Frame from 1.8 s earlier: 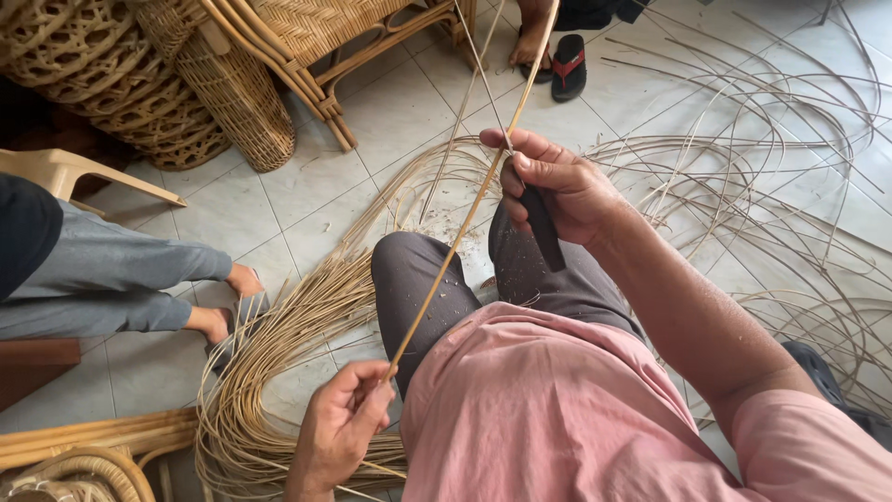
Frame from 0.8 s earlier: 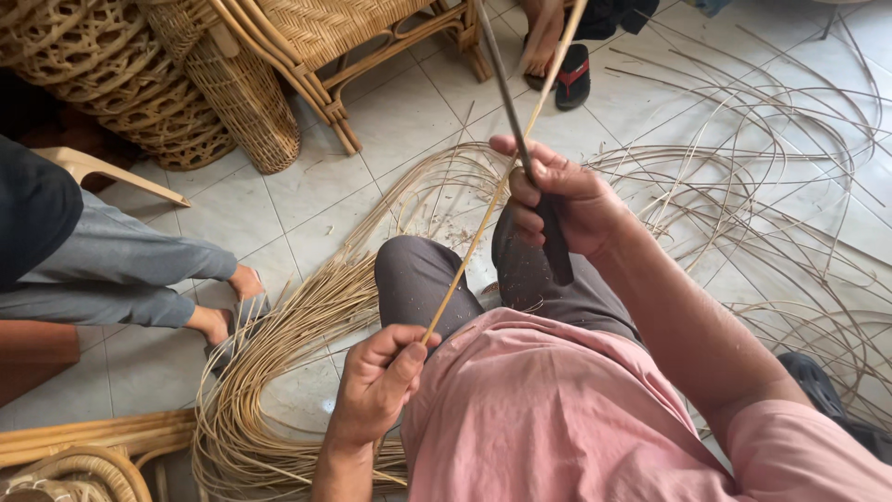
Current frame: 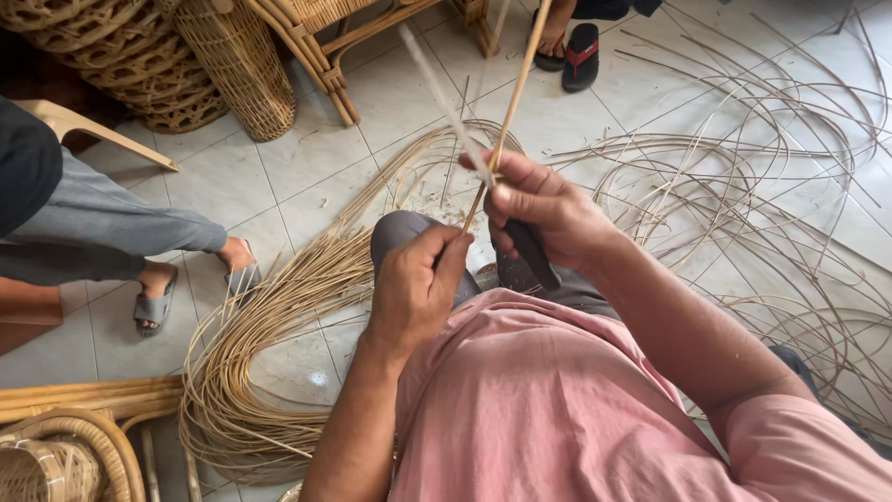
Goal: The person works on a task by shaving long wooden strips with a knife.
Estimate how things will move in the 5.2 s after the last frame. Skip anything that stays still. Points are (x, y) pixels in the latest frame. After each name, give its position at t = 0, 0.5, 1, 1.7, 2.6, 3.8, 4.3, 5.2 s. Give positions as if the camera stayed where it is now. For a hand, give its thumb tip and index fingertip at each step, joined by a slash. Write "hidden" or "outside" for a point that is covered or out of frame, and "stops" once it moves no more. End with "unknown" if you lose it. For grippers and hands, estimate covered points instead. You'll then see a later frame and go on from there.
left hand: (467, 239)/(472, 245) (452, 278)/(463, 289) (449, 282)/(452, 290) (447, 278)/(456, 277) (462, 229)/(457, 243) (463, 242)/(465, 254) (459, 256)/(468, 251) (454, 246)/(457, 240)
right hand: (496, 193)/(472, 159) (533, 150)/(516, 120) (509, 214)/(485, 188) (504, 223)/(485, 195) (480, 233)/(463, 202) (471, 251)/(454, 216) (537, 172)/(512, 144) (520, 214)/(498, 164)

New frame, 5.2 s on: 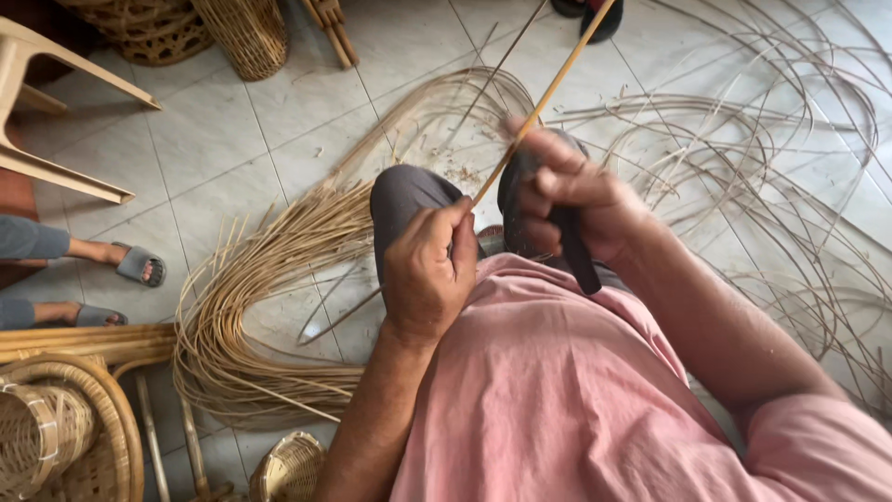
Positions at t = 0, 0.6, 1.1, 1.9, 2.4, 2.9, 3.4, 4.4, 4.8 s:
left hand: (467, 212)/(471, 205) (472, 234)/(482, 225) (459, 230)/(467, 229) (471, 234)/(482, 242) (472, 225)/(475, 244) (435, 237)/(446, 222) (455, 243)/(459, 254) (438, 282)/(438, 283) (413, 318)/(415, 327)
right hand: (542, 180)/(521, 121) (572, 148)/(530, 103) (497, 241)/(458, 188) (489, 236)/(464, 201) (478, 239)/(453, 197) (557, 151)/(531, 117) (498, 247)/(465, 210) (530, 194)/(492, 161) (578, 143)/(534, 104)

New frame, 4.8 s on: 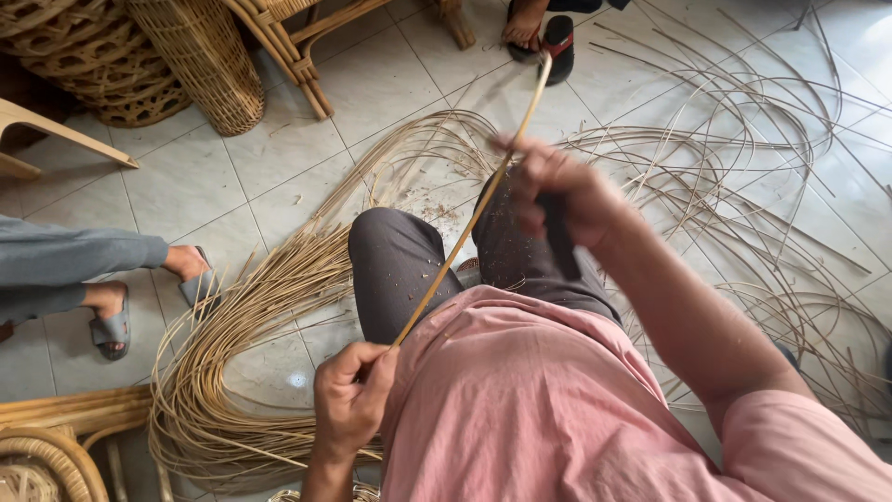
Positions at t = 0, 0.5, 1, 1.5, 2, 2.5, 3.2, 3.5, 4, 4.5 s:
left hand: (392, 355)/(394, 364) (358, 389)/(367, 391) (402, 346)/(415, 333) (373, 393)/(382, 392) (446, 268)/(460, 247) (441, 262)/(460, 256) (426, 289)/(440, 255) (420, 268)/(441, 252) (424, 276)/(438, 269) (435, 288)/(445, 271)
right hand: (530, 178)/(489, 145) (585, 141)/(531, 103) (450, 345)/(404, 324) (521, 200)/(481, 152) (481, 243)/(445, 194) (462, 265)/(430, 197) (470, 246)/(437, 203) (466, 249)/(430, 209) (453, 277)/(416, 247) (465, 281)/(436, 263)

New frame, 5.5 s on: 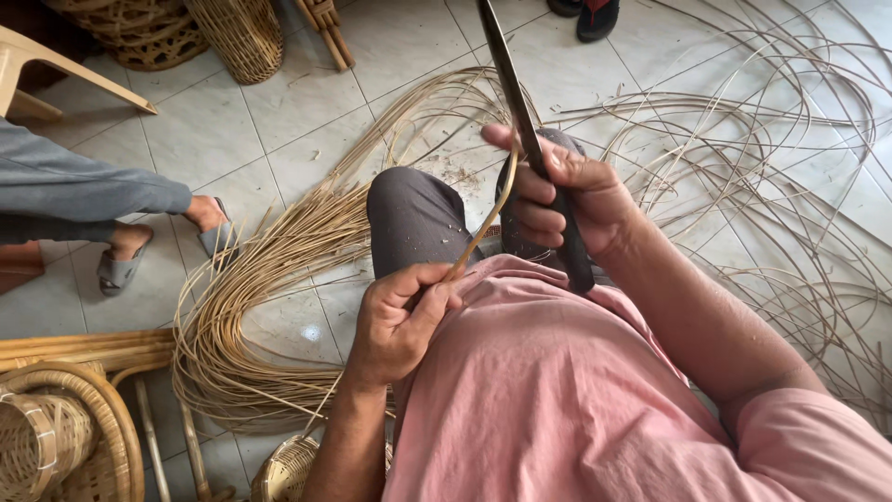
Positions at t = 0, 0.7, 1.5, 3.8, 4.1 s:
left hand: (449, 284)/(463, 285) (497, 217)/(504, 216) (454, 253)/(472, 237) (301, 385)/(332, 358) (340, 341)/(363, 322)
right hand: (544, 159)/(488, 130) (499, 244)/(457, 152) (497, 229)/(463, 165) outside outside

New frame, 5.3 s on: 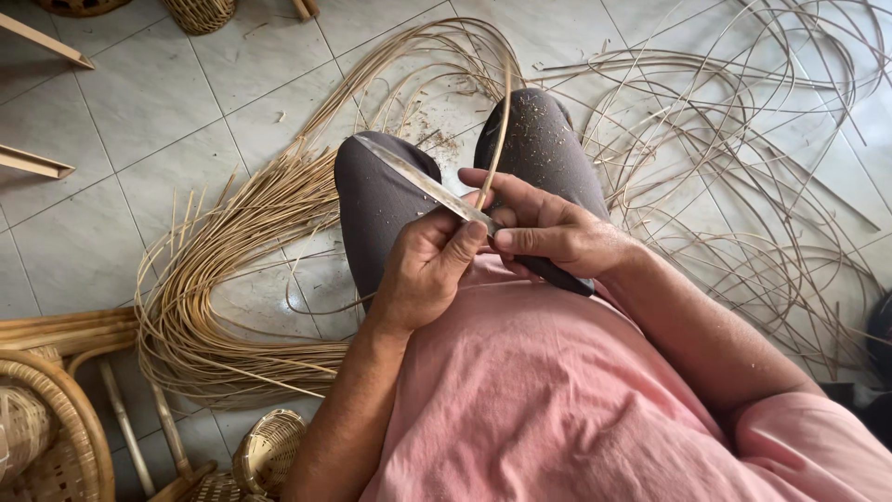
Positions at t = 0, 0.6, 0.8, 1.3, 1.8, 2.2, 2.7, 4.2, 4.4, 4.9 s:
left hand: (485, 228)/(491, 251) (464, 224)/(468, 260) (467, 224)/(474, 251) (448, 219)/(446, 224) (454, 226)/(474, 231) (467, 233)/(479, 242) (457, 233)/(443, 230) (441, 238)/(461, 208) (452, 254)/(472, 221) (441, 244)/(462, 207)
right hand: (499, 235)/(464, 175) (479, 243)/(450, 176) (474, 249)/(446, 173) (479, 199)/(462, 159) (479, 236)/(448, 179) (475, 239)/(446, 183) (513, 161)/(496, 134) (492, 198)/(443, 154) (521, 152)/(474, 102) (490, 205)/(448, 147)

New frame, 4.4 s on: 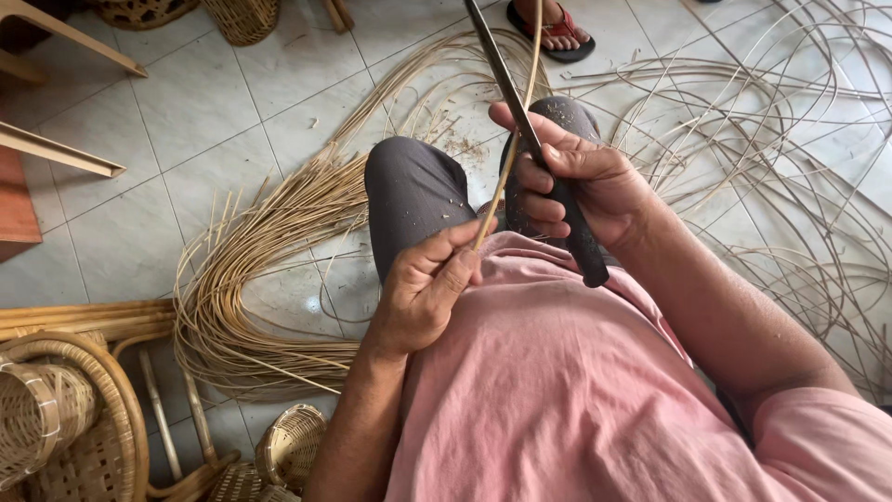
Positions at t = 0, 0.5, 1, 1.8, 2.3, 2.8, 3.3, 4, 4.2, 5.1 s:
left hand: (472, 251)/(493, 220) (462, 242)/(483, 206) (445, 264)/(465, 231) (462, 223)/(472, 241) (459, 245)/(458, 255) (438, 251)/(456, 261) (436, 263)/(456, 273) (444, 261)/(463, 269) (443, 268)/(460, 281) (459, 216)/(473, 224)
right hand: (543, 154)/(498, 105) (511, 204)/(471, 148) (532, 140)/(505, 96) (514, 216)/(475, 154) (538, 158)/(506, 97) (508, 215)/(464, 166) (521, 166)/(485, 122) (495, 242)/(439, 216) (533, 169)/(487, 132) (510, 155)/(474, 129)

